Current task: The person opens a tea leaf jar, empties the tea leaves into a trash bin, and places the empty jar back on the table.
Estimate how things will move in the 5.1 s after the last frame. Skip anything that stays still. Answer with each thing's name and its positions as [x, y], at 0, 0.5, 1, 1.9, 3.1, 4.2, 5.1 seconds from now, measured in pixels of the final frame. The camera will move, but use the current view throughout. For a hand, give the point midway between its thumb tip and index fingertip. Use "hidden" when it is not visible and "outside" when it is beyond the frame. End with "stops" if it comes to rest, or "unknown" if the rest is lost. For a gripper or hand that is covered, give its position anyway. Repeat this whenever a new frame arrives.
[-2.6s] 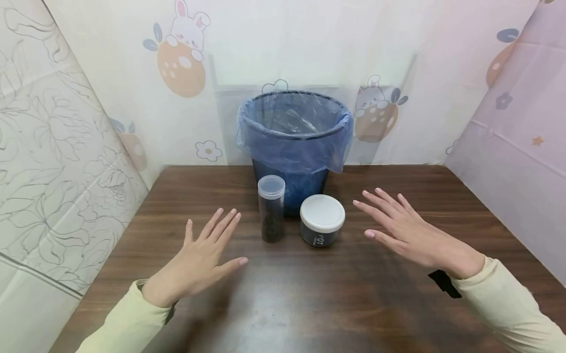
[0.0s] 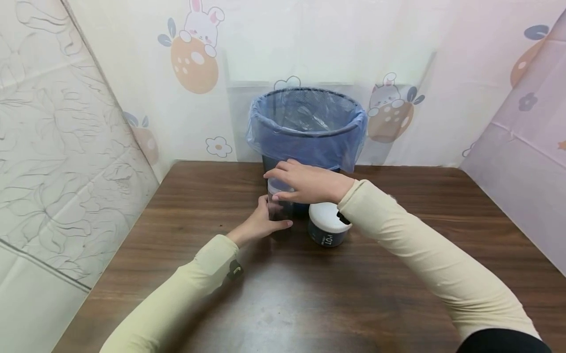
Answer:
clear plastic tea jar: [280, 209] [280, 209] [282, 203] [290, 211] [292, 220] [291, 226] [291, 227]
translucent round jar lid: [279, 184] [280, 184] [295, 186] [320, 203] [324, 214] [323, 222] [323, 222]
left hand: [290, 209] [292, 212] [289, 219] [289, 221] [292, 228] [291, 232] [290, 235]
right hand: [278, 188] [280, 189] [293, 192] [325, 209] [333, 222] [333, 225] [328, 213]

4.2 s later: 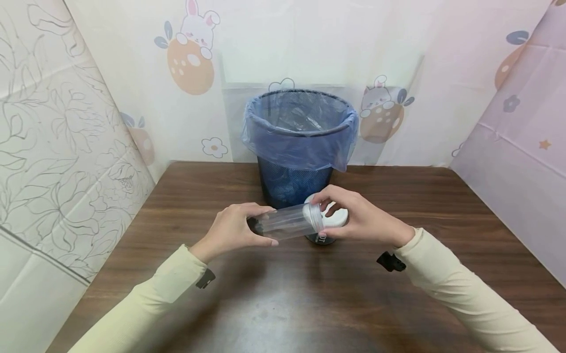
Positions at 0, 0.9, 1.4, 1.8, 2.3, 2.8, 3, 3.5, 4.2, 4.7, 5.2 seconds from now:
right hand: [325, 221] [321, 209] [321, 223] [316, 216] [316, 218] [316, 220] [318, 210] [319, 218] [322, 225] [324, 216] [324, 224]

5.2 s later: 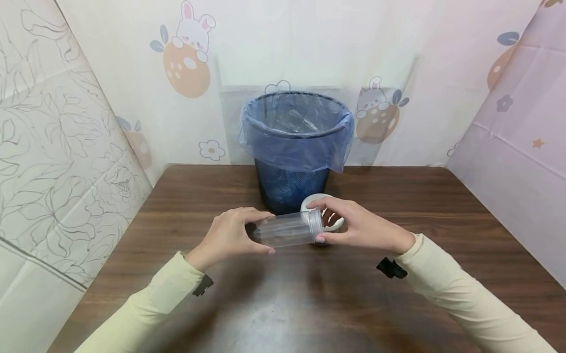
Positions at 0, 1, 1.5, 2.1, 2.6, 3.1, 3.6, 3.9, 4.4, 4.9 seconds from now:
clear plastic tea jar: [285, 229] [281, 229] [282, 231] [282, 230] [281, 229] [280, 230] [279, 231] [278, 230] [274, 226] [267, 215]
translucent round jar lid: [317, 225] [325, 225] [349, 225] [377, 222] [382, 217] [388, 220] [392, 222] stops
left hand: [283, 235] [280, 237] [279, 238] [279, 237] [279, 237] [277, 238] [277, 238] [276, 237] [271, 234] [264, 222]
right hand: [321, 224] [333, 229] [357, 228] [383, 224] [388, 217] [393, 221] [396, 224] [396, 224] [395, 221] [387, 192]

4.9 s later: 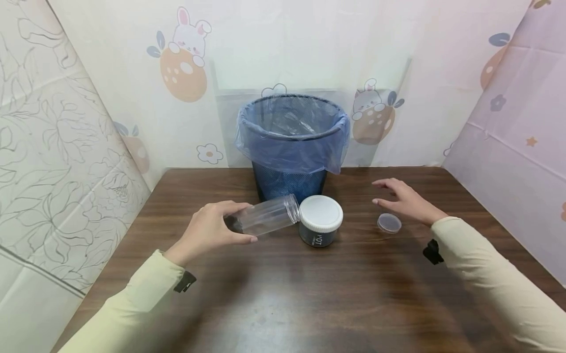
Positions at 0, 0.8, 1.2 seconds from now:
clear plastic tea jar: [264, 217] [264, 180] [266, 152]
left hand: [262, 224] [260, 190] [260, 165]
right hand: [384, 193] [368, 133] [362, 114]

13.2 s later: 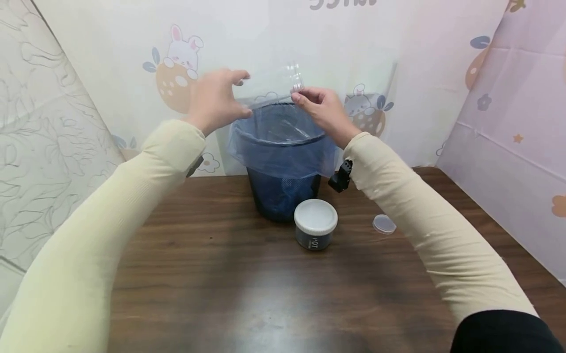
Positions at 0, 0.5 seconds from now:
clear plastic tea jar: [268, 86] [262, 110]
left hand: [258, 92] [260, 124]
right hand: [299, 93] [286, 86]

